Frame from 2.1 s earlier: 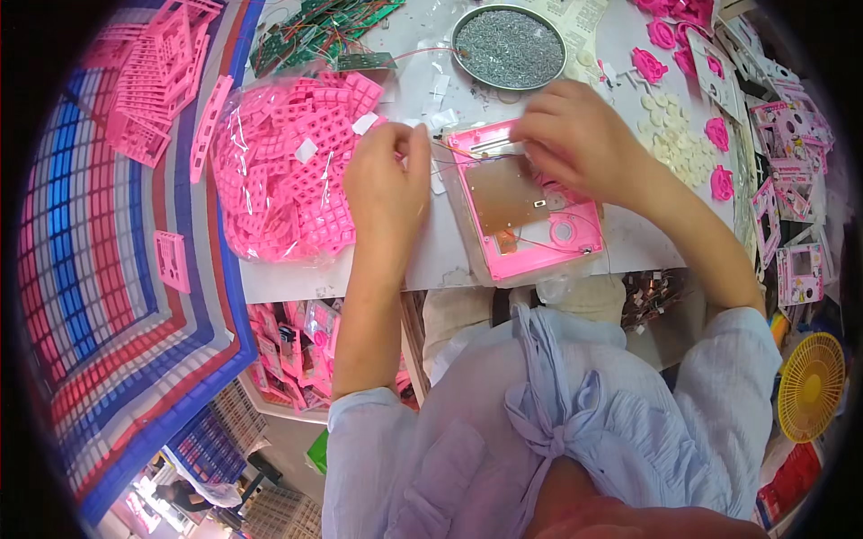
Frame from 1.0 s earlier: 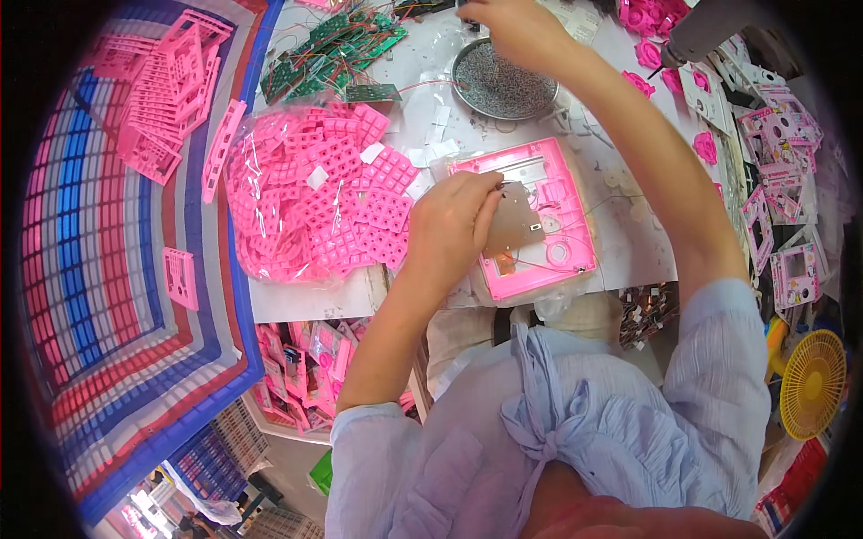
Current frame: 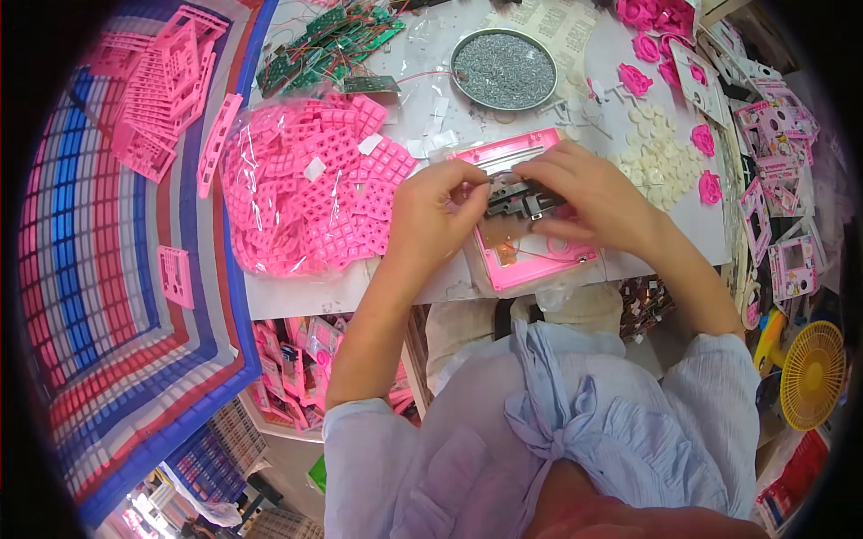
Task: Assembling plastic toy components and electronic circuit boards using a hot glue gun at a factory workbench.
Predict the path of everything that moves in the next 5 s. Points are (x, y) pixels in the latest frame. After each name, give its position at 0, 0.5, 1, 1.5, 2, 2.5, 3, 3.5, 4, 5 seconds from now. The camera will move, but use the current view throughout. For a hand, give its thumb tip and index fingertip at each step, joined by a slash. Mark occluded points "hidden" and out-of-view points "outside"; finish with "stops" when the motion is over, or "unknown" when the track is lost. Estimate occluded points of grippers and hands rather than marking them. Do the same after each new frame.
black plastic mechanism: (523, 199) (519, 175) (531, 172) (519, 194) (515, 197) (506, 202) (500, 212) (501, 216) (521, 192) (521, 192)
gray electric screwdriver: (640, 23) (640, 23) (640, 23) (640, 23) (640, 23) (640, 23) (640, 23) (639, 17) (637, 14) (713, 187)
left hand: (481, 191)/(481, 180) (488, 185)/(486, 176) (496, 175)/(495, 168) (487, 184)/(485, 175) (490, 194)/(489, 185) (490, 189)/(486, 188) (500, 198)/(491, 193) (498, 198)/(488, 195) (505, 88)/(490, 83) (528, 238)/(528, 226)
right hand: (543, 223)/(527, 179) (541, 190)/(523, 155) (543, 197)/(527, 153) (541, 215)/(516, 161) (536, 220)/(516, 176) (538, 222)/(519, 198) (544, 237)/(523, 205) (544, 242)/(517, 203) unknown

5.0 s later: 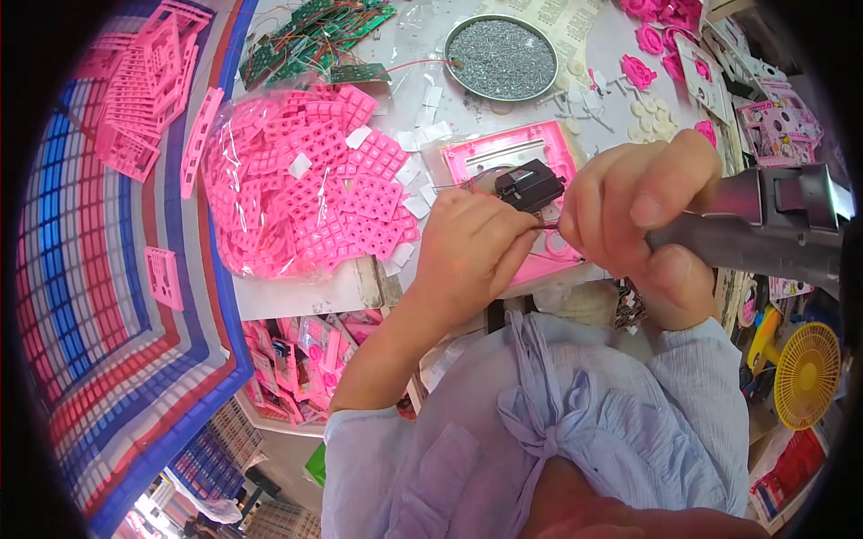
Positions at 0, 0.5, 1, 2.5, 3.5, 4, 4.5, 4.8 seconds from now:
pink toy panel with circuit board: (515, 202) (515, 202) (515, 202) (524, 212) (539, 206) stops
black plastic mechanism: (526, 189) (508, 207) (508, 209) (500, 157) (519, 143) (519, 143) (519, 143) (539, 141)
gray electric screwdriver: (748, 222) (695, 177) (687, 183) hidden (572, 42) (764, 155) (760, 181) (752, 149)
left hand: (528, 238)/(528, 225) (506, 232)/(487, 191) (510, 232)/(490, 192) (514, 221)/(489, 163) (506, 84)/(496, 81) (542, 196)/(546, 190) (542, 193)/(543, 189) (536, 178)/(532, 163)
right hand: (672, 276)/(650, 184) (567, 202)/(557, 145) (530, 206)/(531, 167) (535, 161)/(521, 139) (630, 32)/outside (703, 185)/(706, 101) (696, 196)/(698, 128) (663, 136)/(676, 93)

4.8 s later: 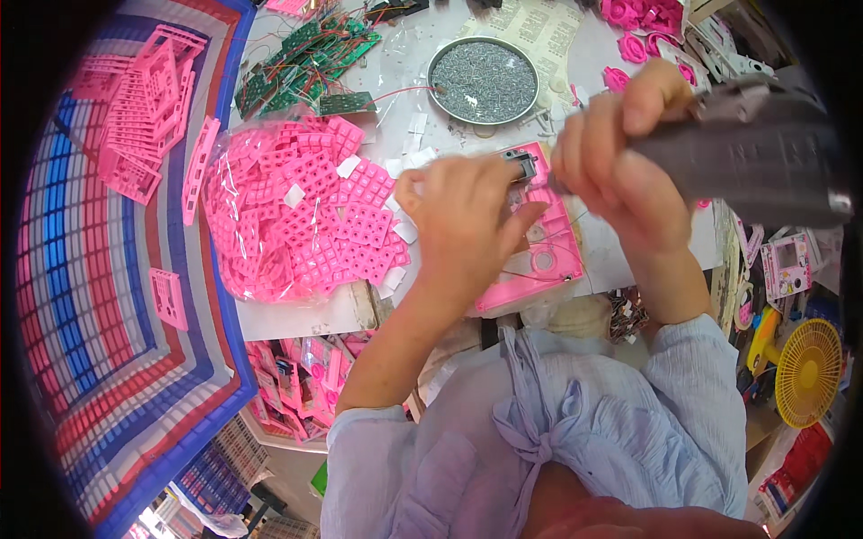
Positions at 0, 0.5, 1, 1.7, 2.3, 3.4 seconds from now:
pink toy panel with circuit board: (518, 229) (523, 240) (407, 344) hidden hidden hidden
black plastic mechanism: (512, 167) (514, 174) (361, 319) hidden hidden hidden
gray electric screwdriver: (728, 155) (600, 94) outside stops
pink toy front panel: (169, 298) (169, 298) (169, 298) (169, 298) (161, 297) (546, 170)
pink rose-shaped knob: (616, 80) (616, 80) (616, 83) (530, 228) (531, 240) (531, 240)
left hand: (517, 201)/(511, 187) (506, 193)/(502, 171) (363, 332)/(349, 300) (529, 289)/(530, 244) (172, 261)/(155, 300) (464, 218)/(411, 146)
right hand: (619, 162)/(635, 114) (503, 128)/(526, 108) (626, 66)/(633, 54) (538, 223)/(537, 213) (648, 196)/(642, 179) (656, 149)/(646, 104)

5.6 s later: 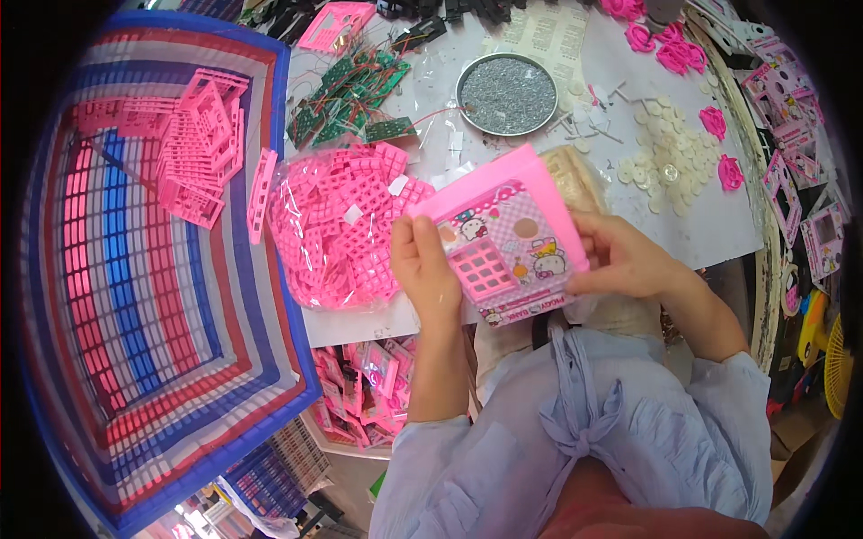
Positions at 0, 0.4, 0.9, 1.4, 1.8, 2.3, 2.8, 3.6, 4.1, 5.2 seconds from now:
gray electric screwdriver: (663, 12) (663, 12) (663, 12) (663, 12) (663, 12) (663, 12) (663, 12) (663, 12) (663, 12) (729, 211)
pink toy front panel: (502, 232) (504, 211) (508, 218) (546, 247) (543, 229) (545, 227) (537, 223) stops
Hello Kitty printed face card: (506, 253) (509, 228) (513, 235) (538, 287) (541, 265) hidden hidden (542, 266) stops
small white plastic disc: hidden hidden hidden hidden hidden (636, 113) (567, 218) (567, 230) stops
left hand: (419, 217)/(436, 228) (435, 232)/(458, 236) (426, 212)/(442, 209) (494, 299)/(510, 265) (521, 287)/(528, 244) (550, 281)/(560, 244) (552, 272)/(552, 241) (520, 142)/(512, 128) (501, 104)/(495, 103) (576, 266)/(576, 256)
right hand: (566, 288)/(536, 228) (569, 262)/(543, 208) (575, 264)/(545, 207) (603, 225)/(578, 199) (595, 222)/(570, 190) (640, 118)/(634, 106) (577, 223)/(580, 211) (576, 224)/(573, 206) (587, 201)/(591, 186) (639, 259)/(629, 199)

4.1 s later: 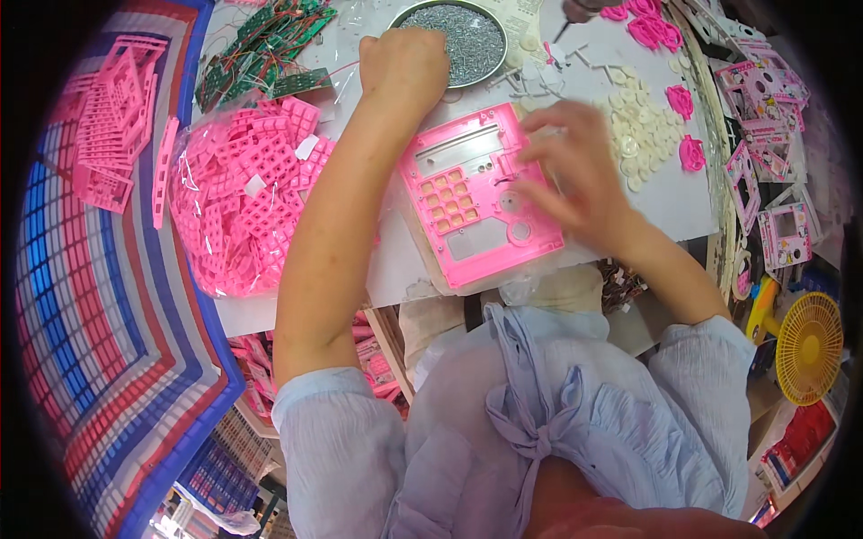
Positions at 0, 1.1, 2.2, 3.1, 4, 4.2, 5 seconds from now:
gray electric screwdriver: (585, 9) (746, 224) (746, 154) (663, 175) (640, 217) (704, 126) hidden
pink toy front panel: (481, 198) (481, 198) (481, 185) (476, 191) (470, 198) (475, 202) (464, 207)
left hand: (437, 55)/(430, 53) (518, 241)/(518, 231) (507, 250)/(511, 208) (495, 235)/(500, 217) (491, 229)/(496, 215) (465, 219)/(476, 203) (305, 201)/(331, 207)
right hand: (534, 167)/(541, 150) (633, 263)/(619, 176) (660, 211)/(636, 142) (533, 208)/(536, 167) (509, 225)/(516, 202) (576, 183)/(557, 126) (613, 114)/(649, 61)

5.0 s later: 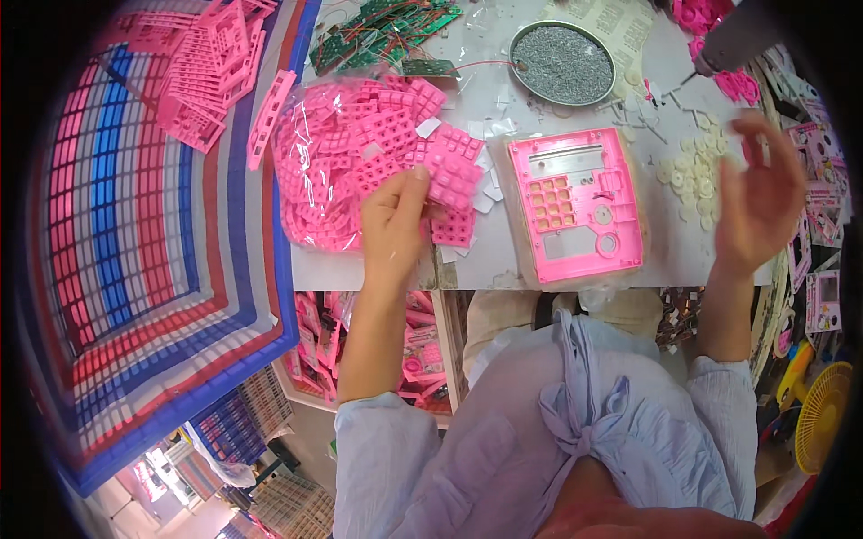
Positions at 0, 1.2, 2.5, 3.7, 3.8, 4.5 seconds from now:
pink keypad button sheet: (452, 178) (553, 205) (546, 212) (536, 196) (538, 201) (546, 204)
left hand: (422, 172)/(443, 185) (462, 230)/(473, 220) outside outside outside outside
right hand: (703, 154)/(735, 115) (556, 208)/(541, 161) (549, 285)/(538, 201) (544, 228)/(534, 214) (551, 228)/(541, 215) (563, 207)/(552, 195)

